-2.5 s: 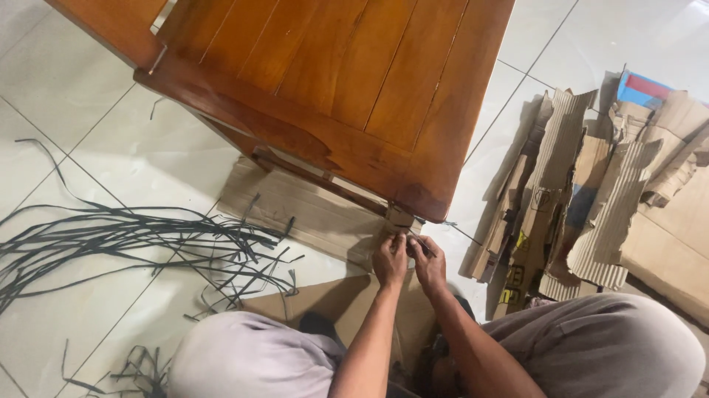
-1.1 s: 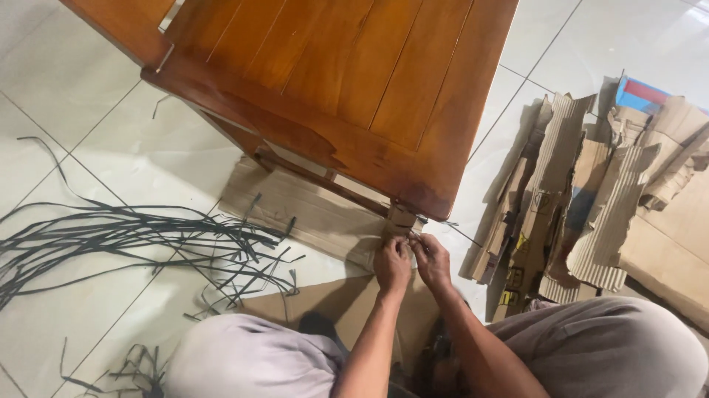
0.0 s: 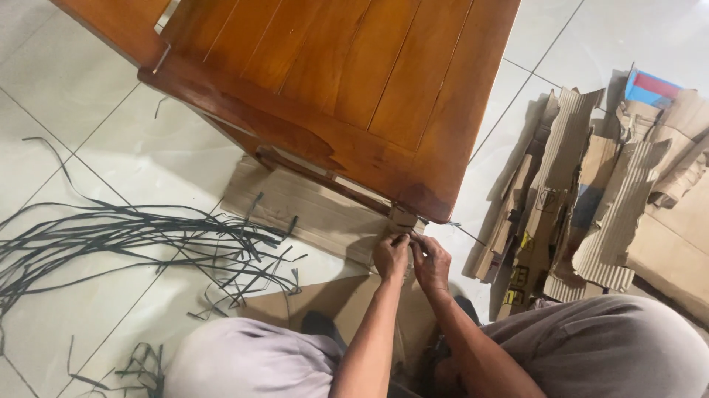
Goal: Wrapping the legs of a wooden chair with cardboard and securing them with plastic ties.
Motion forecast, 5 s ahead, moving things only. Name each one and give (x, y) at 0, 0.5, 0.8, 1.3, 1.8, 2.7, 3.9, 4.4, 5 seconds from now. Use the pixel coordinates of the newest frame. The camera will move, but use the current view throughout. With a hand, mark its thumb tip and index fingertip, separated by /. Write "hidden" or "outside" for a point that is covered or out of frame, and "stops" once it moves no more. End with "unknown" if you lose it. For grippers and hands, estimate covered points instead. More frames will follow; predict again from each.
left hand: (409, 234)/(404, 236) (409, 237)/(405, 239) (409, 237)/(406, 239) (409, 238)/(408, 240) (408, 239)/(407, 240) (401, 247)/(408, 240) (404, 237)/(402, 237) (406, 234)/(404, 233) (404, 230)/(401, 232)
right hand: (413, 241)/(412, 238) (412, 239)/(416, 237) (413, 242)/(411, 238) (413, 242)/(414, 238) (413, 242)/(410, 236) (412, 239)/(411, 237) (408, 236)/(407, 237) (410, 233)/(414, 231) (413, 230)/(422, 222)

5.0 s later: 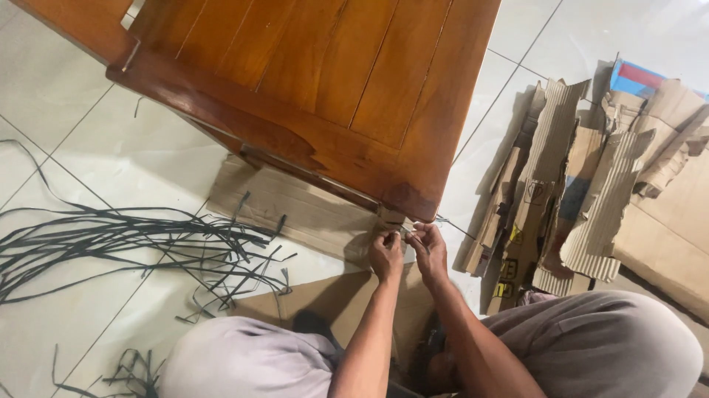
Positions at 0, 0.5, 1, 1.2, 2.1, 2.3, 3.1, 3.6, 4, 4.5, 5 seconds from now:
wooden chair: (301, 72) (301, 72) (301, 72) (301, 72) (301, 72) (301, 72) (285, 72) (268, 41) (257, 29) (243, 40) (257, 42)
black plastic tie: (402, 233) (403, 236) (404, 238) (405, 239) (403, 244) (418, 196) stops
small metal blade: (415, 235) (412, 235) (414, 239) (415, 240) (424, 250) (437, 230) hidden hidden hidden hidden hidden
left hand: (398, 234)/(396, 236) (401, 236)/(404, 240) (406, 237)/(405, 242) (405, 237)/(404, 240) (375, 239)/(376, 237) (355, 229)/(358, 222) (95, 80)/(88, 81) (128, 91)/(114, 98) (127, 94)/(111, 102) (118, 128)/(110, 140) (127, 127)/(110, 131)
right hand: (408, 235)/(416, 226) (407, 242)/(416, 231) (405, 247)/(414, 234) (406, 246)/(416, 233) (422, 251)/(427, 242) (440, 227)/(443, 223) (410, 206)/(442, 165) (417, 155)/(414, 114) (414, 114)/(432, 70) (428, 103)/(447, 57) (440, 118)/(460, 78)

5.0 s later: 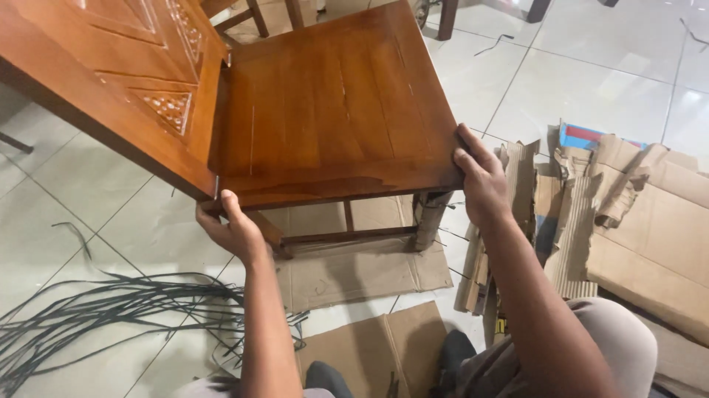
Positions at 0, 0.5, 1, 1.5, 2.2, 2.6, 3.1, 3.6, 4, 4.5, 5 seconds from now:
wooden chair: (310, 122) (327, 126) stops
long folded cardboard strip: (504, 282) (504, 282) (527, 261) (520, 260) (397, 264) (359, 248) (362, 237) (359, 233) (363, 233) (359, 234) (357, 237)
left hand: (228, 191)/(211, 197) (387, 239)/(379, 235) (450, 285)/(449, 282) (472, 276)/(472, 271) (382, 277)/(383, 265) (351, 254)/(357, 241) (350, 243)/(350, 229) (356, 246)/(351, 225) (349, 244)/(344, 233) (345, 243)/(343, 235) (344, 241)/(345, 238)
right hand: (456, 151)/(463, 124) (479, 238)/(476, 230) (508, 287)/(507, 280) (526, 274)/(527, 260) (430, 275)/(426, 269) (401, 262)/(388, 241) (395, 252)/(388, 233) (401, 245)/(389, 223) (398, 244)/(396, 224) (397, 243)/(393, 233) (398, 240)/(393, 232)

